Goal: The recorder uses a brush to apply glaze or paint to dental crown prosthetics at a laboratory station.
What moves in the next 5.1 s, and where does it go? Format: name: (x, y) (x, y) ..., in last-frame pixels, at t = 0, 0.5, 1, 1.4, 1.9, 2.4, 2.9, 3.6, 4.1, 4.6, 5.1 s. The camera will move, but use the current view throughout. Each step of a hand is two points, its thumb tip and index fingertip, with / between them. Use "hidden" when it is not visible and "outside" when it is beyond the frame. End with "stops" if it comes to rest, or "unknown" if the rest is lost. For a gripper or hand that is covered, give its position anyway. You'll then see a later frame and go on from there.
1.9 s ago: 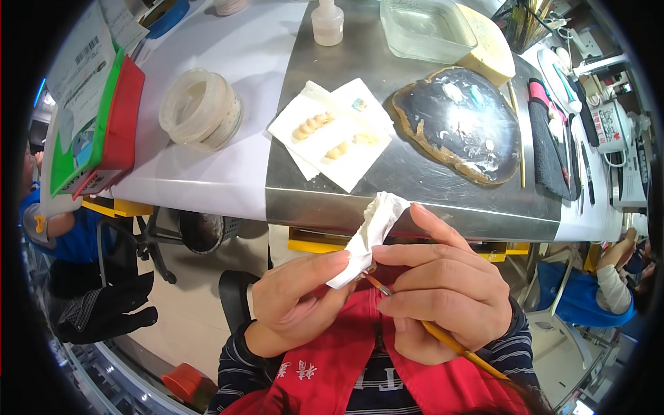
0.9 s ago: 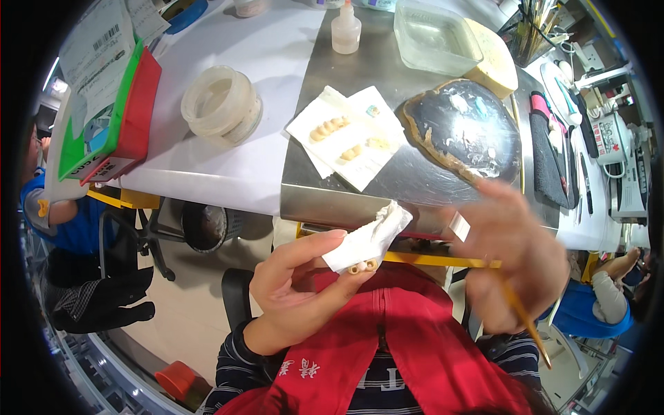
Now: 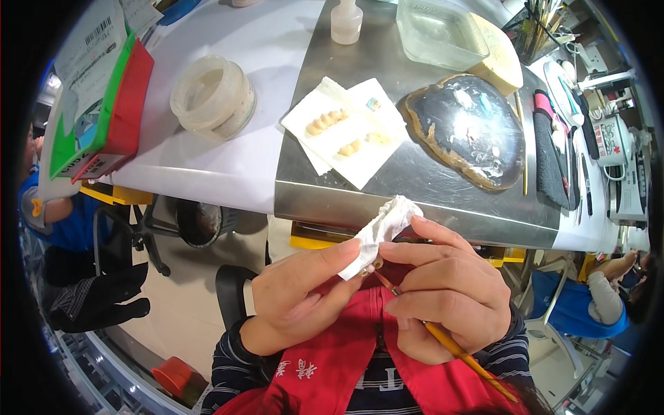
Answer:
thin paintbrush with yellow-orange handle: (441, 335) (438, 336) (440, 336) (444, 334) (444, 333) (564, 140) (541, 213) (541, 212) (435, 338) (432, 337) (530, 59)
crumpled white tissue: (380, 233) (379, 232) (381, 231) (377, 232) (371, 236) (366, 243) (370, 241) (373, 243) (376, 234) (371, 234) (364, 237)
small dental crown bridge: (370, 268) (373, 267) (374, 267) (374, 267) (368, 271) (357, 268) (350, 262) (355, 259) (365, 256) (362, 256) (349, 255)
left hand: (357, 271)/(351, 237) (355, 269)/(354, 239) (354, 275)/(360, 244) (358, 274)/(353, 246) (358, 274)/(338, 238) (355, 275)/(326, 225) (350, 271)/(315, 212) (356, 266)/(324, 207) (360, 264)/(338, 208) (357, 263)/(334, 214) (349, 262)/(312, 205)
right hand: (408, 300)/(399, 305) (403, 298)/(395, 298) (407, 298)/(399, 297) (410, 297)/(402, 303) (412, 294)/(402, 294) (532, 97)/(528, 87) (514, 182)/(510, 175) (518, 180)/(515, 173) (402, 303)/(398, 297) (401, 303)/(396, 297) (483, 41)/(476, 35)

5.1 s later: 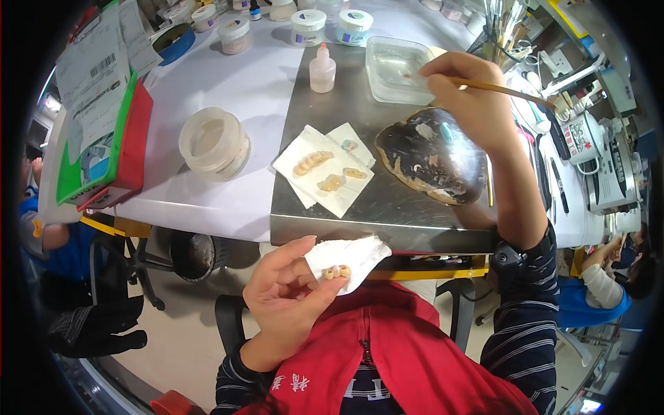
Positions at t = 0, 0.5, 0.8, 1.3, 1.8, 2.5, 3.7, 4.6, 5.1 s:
thin paintbrush with yellow-orange handle: (482, 85) (462, 307) (410, 333) (405, 335) (512, 162) (530, 193) (506, 197) (429, 333) (424, 325)
crumpled white tissue: (348, 257) (354, 252) (355, 250) (351, 251) (351, 255) (360, 256) (356, 271) stops
small dental crown bridge: (336, 273) (344, 267) (347, 269) (345, 270) (341, 271) (342, 270) (334, 279) (346, 285) (348, 286)
left hand: (337, 279)/(302, 233) (344, 279)/(317, 231) (345, 281)/(318, 235) (341, 280)/(317, 237) (341, 281)/(312, 236) (345, 279)/(317, 224) (332, 287)/(322, 260) (337, 294)/(339, 263) (338, 295)/(344, 265)
right hand: (439, 77)/(433, 72) (423, 272)/(421, 260) (383, 307)/(375, 301) (379, 308)/(373, 302) (483, 139)/(475, 120) (497, 173)/(489, 157) (474, 182)/(469, 177) (400, 310)/(389, 313) (393, 302)/(385, 309)

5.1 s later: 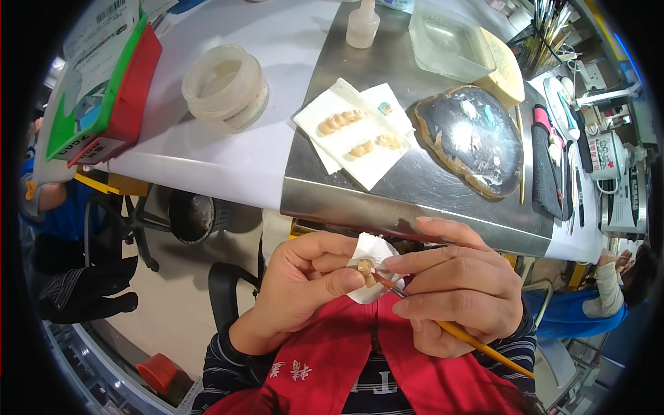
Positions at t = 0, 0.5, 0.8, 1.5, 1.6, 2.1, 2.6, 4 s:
thin paintbrush with yellow-orange handle: (452, 329) (456, 325) (487, 321) (556, 166) (561, 243) (455, 330) stops
crumpled white tissue: (375, 259) (373, 258) (380, 263) (381, 268) (382, 268) (378, 278) stops
left hand: (354, 281)/(364, 247) (354, 279)/(364, 245) (354, 278)/(364, 245) (348, 262)/(364, 243) (351, 262)/(369, 244) (358, 257)/(380, 248) (358, 259)/(379, 249) (364, 263)/(379, 252)
right hand: (419, 298)/(411, 306) (417, 294)/(413, 306) (443, 290)/(439, 288) (536, 129)/(531, 116) (529, 183)/(523, 166) (424, 304)/(419, 302) stops

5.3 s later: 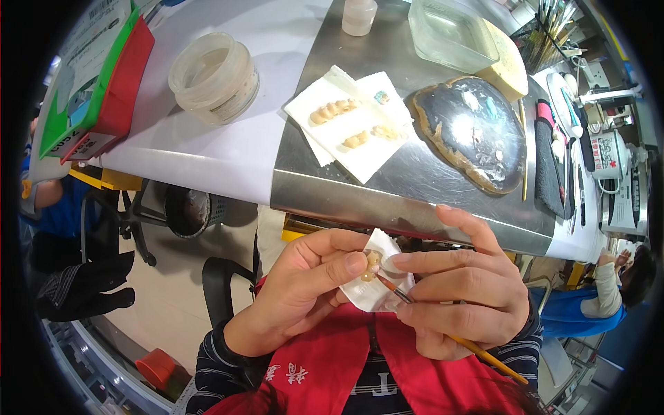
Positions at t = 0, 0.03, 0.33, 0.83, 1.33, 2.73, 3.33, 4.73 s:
thin paintbrush with yellow-orange handle: (453, 336) (453, 336) (460, 331) (516, 299) (593, 133) (543, 204) (526, 301) (433, 331)
crumpled white tissue: (378, 277) (378, 277) (379, 278) (388, 275) (393, 273) (385, 263) (383, 256) (372, 257)
small dental crown bridge: (370, 265) (370, 265) (371, 266) (372, 265) (367, 264) (357, 262) (355, 257) (352, 262)
left hand: (358, 254)/(376, 245) (358, 255)/(376, 245) (357, 256)/(378, 248) (359, 257)/(382, 241) (359, 255)/(368, 232) (349, 257)/(354, 227) (343, 249)/(356, 220) (342, 254)/(357, 228)
right hand: (430, 301)/(419, 309) (430, 302)/(419, 310) (436, 300)/(426, 309) (484, 280)/(495, 269) (564, 85)/(553, 76) (513, 178)/(508, 169) (495, 269)/(495, 267) (409, 302)/(402, 305)

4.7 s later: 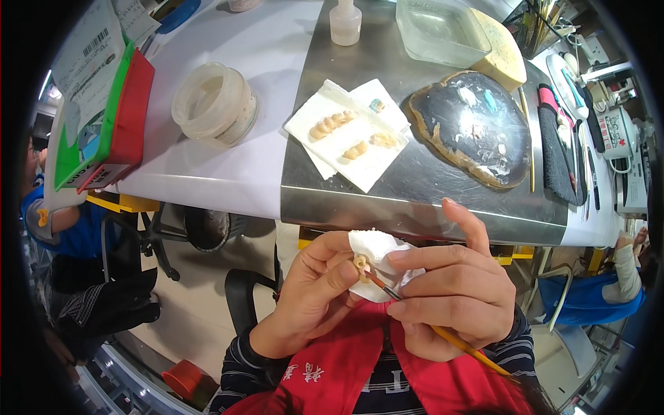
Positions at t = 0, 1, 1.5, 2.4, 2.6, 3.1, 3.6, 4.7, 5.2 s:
thin paintbrush with yellow-orange handle: (440, 331) (452, 327) (452, 328) (479, 322) (478, 323) (475, 323) (454, 295) (467, 292) (540, 172)
crumpled white tissue: (381, 261) (382, 262) (382, 263) (393, 267) (392, 266) (393, 268) (398, 284) (410, 280) (406, 284)
small dental crown bridge: (362, 268) (365, 268) (364, 271) (361, 272) (361, 272) (363, 274) (385, 287) (397, 282) (387, 278)
left hand: (351, 260)/(365, 234) (350, 265)/(366, 236) (349, 266)/(364, 236) (351, 266)/(358, 231) (351, 266)/(356, 230) (355, 270)/(358, 230) (377, 279)/(378, 230) (382, 281)/(387, 244) (372, 281)/(381, 239)
right hand: (416, 303)/(408, 307) (420, 304)/(414, 309) (413, 303)/(413, 309) (453, 314)/(461, 311) (452, 313)/(457, 313) (447, 306)/(448, 311) (393, 296)/(434, 300) (404, 293)/(455, 289) (579, 168)/(546, 152)

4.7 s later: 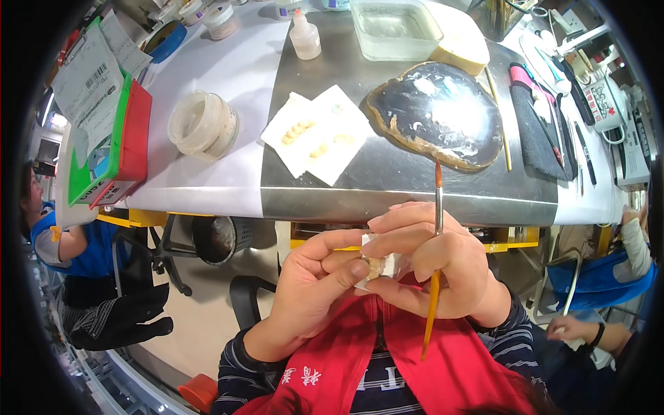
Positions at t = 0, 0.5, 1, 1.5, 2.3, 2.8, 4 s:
thin paintbrush with yellow-orange handle: (437, 272) (486, 139) (524, 90) (447, 304) (464, 292) (457, 316) (458, 318)
crumpled white tissue: (381, 264) (381, 269) (372, 269) (362, 263) (364, 264) (393, 264) (403, 271)
small dental crown bridge: (372, 268) (362, 265) (354, 266) (353, 264) (353, 261) (374, 269) (379, 278)
left hand: (356, 267)/(362, 233) (346, 267)/(355, 229) (338, 275)/(345, 230) (346, 277)/(339, 223) (344, 274)/(335, 229) (360, 278)/(366, 242) (376, 299)/(366, 255)
right hand: (376, 276)/(421, 268) (525, 125)/(493, 120) (485, 61)/(490, 63) (416, 295)/(404, 297) (435, 285)/(427, 284) (431, 312)/(426, 304) (433, 310)/(432, 309)

